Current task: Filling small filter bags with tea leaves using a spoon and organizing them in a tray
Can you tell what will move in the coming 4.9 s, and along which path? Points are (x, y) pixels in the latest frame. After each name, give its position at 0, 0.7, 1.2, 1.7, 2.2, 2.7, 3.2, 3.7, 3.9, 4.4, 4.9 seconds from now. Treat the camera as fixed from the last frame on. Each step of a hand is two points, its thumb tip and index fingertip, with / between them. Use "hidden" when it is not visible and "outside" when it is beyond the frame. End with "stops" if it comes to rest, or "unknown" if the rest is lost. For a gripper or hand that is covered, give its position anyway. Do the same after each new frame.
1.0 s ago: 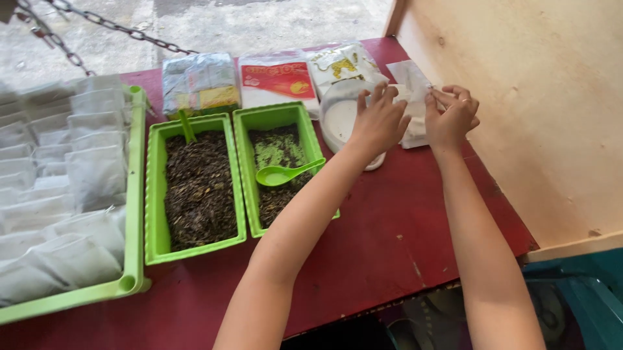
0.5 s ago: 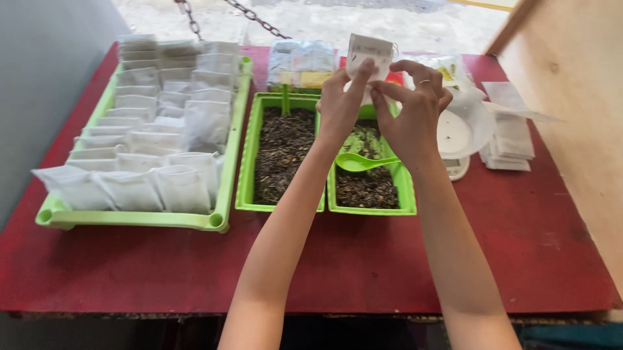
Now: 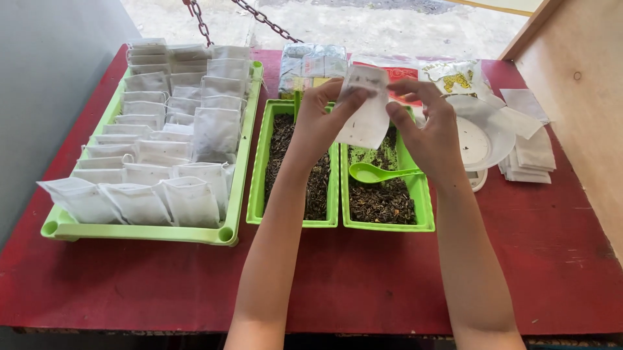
white filter bag: (364, 107) (368, 140) (359, 142) (362, 142) (366, 135) (364, 138) (370, 123) (375, 114) (376, 110) (375, 125) (370, 134)
left hand: (372, 90)/(376, 96) (362, 131)/(346, 96) (353, 126)/(356, 125) (351, 126)/(352, 125) (365, 127)/(360, 107) (361, 121)/(358, 122) (362, 125)/(358, 124) (358, 130)/(355, 129) (347, 123)/(347, 123) (367, 139)/(366, 126) (368, 181)/(356, 105)
right hand: (385, 102)/(391, 87) (381, 121)/(390, 119) (397, 98)/(376, 110) (376, 121)/(380, 119) (383, 118)/(388, 112) (377, 123)/(379, 104) (388, 111)/(388, 92) (383, 114)/(388, 111) (391, 113)/(397, 109) (380, 134)/(381, 96) (390, 124)/(399, 109)

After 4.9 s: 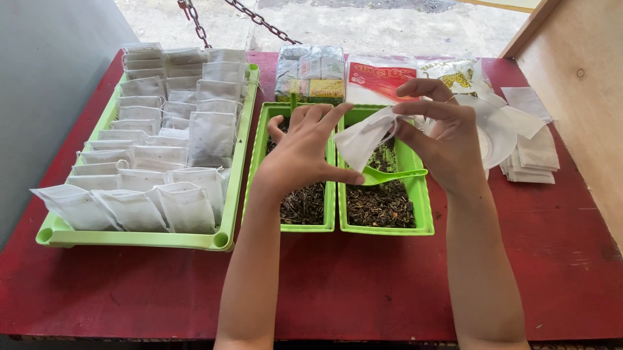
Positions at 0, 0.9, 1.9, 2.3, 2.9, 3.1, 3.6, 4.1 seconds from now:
white filter bag: (364, 138) (345, 131) (331, 125) (333, 124) (333, 128) (331, 135) (343, 146) (369, 122)
green plastic spoon: (378, 176) (373, 176) (383, 147) (384, 180) (392, 159) (398, 151) (402, 131) (404, 106)
left hand: (364, 185)/(350, 108) (322, 153)/(319, 137) (301, 145)/(303, 133) (301, 143)/(304, 132) (300, 145)/(301, 136) (297, 151)/(298, 143) (311, 165)/(316, 158) (365, 157)/(348, 153)
right hand: (385, 127)/(393, 111) (396, 181)/(402, 178) (398, 134)/(402, 129) (391, 153)/(395, 157) (412, 128)/(413, 137) (432, 111)/(435, 123) (442, 98)/(435, 113) (435, 97)/(427, 101)

